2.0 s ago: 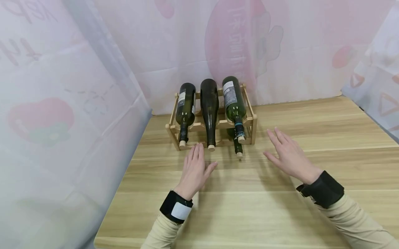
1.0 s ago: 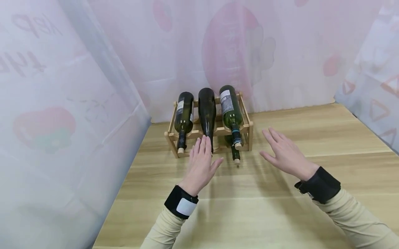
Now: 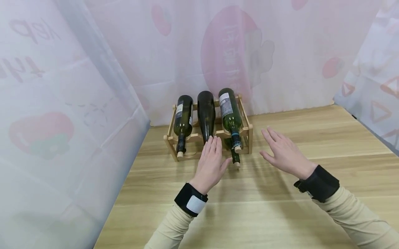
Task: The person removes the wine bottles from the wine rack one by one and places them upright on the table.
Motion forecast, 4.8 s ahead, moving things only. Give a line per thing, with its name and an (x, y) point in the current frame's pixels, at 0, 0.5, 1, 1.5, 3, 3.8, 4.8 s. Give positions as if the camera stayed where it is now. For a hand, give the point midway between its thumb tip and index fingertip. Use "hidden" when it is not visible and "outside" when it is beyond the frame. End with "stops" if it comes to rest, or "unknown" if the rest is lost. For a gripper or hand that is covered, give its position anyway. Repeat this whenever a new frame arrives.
left hand: (220, 148) (223, 149) (227, 150) (230, 149) (233, 142) (234, 137) (231, 136)

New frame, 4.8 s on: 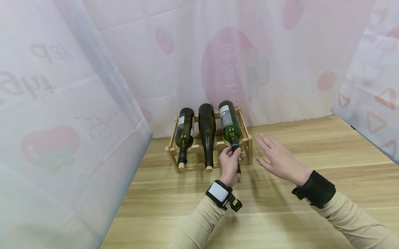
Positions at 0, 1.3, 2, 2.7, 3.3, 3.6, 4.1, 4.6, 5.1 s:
green wine bottle with teal neck band: (231, 127) (234, 122) (239, 123) (247, 124) (254, 124) (257, 124) (260, 124) (262, 125) (265, 125)
left hand: (231, 146) (237, 144) (244, 147) (254, 149) (262, 150) (265, 150) (270, 151) (272, 152) (275, 152)
right hand: (252, 148) (240, 123) (237, 124) (245, 124) (252, 125) (255, 125) (259, 125) (262, 126) (264, 126)

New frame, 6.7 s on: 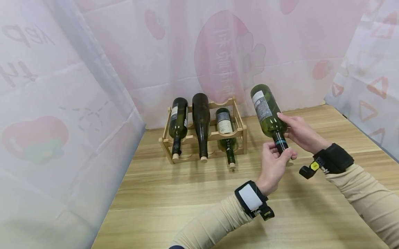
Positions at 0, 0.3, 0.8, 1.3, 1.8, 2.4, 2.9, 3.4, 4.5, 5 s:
green wine bottle with teal neck band: (270, 118) (272, 118) (275, 118) (277, 118) (281, 118) (282, 118) (288, 119) (291, 118) (298, 118) (295, 122)
left hand: (280, 145) (282, 145) (286, 145) (290, 146) (293, 146) (293, 145) (297, 145) (295, 138) (294, 111) (296, 94)
right hand: (269, 119) (271, 120) (274, 119) (277, 119) (280, 119) (287, 115) (287, 126) (287, 121) (285, 118) (284, 119)

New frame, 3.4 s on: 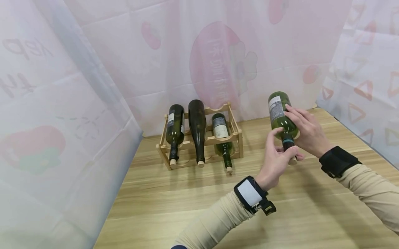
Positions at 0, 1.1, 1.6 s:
left hand: (288, 140) (286, 114) (287, 98)

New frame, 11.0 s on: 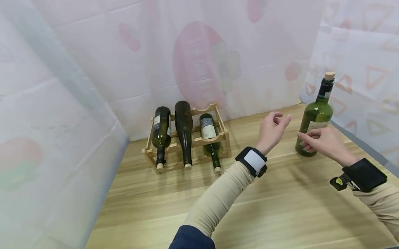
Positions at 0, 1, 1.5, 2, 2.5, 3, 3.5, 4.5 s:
left hand: (281, 116) (250, 131) (241, 135) (232, 140) (225, 143) (222, 144) (216, 148) (196, 161)
right hand: (294, 139) (267, 138) (260, 135) (258, 136) (254, 136) (250, 137) (246, 138) (245, 139)

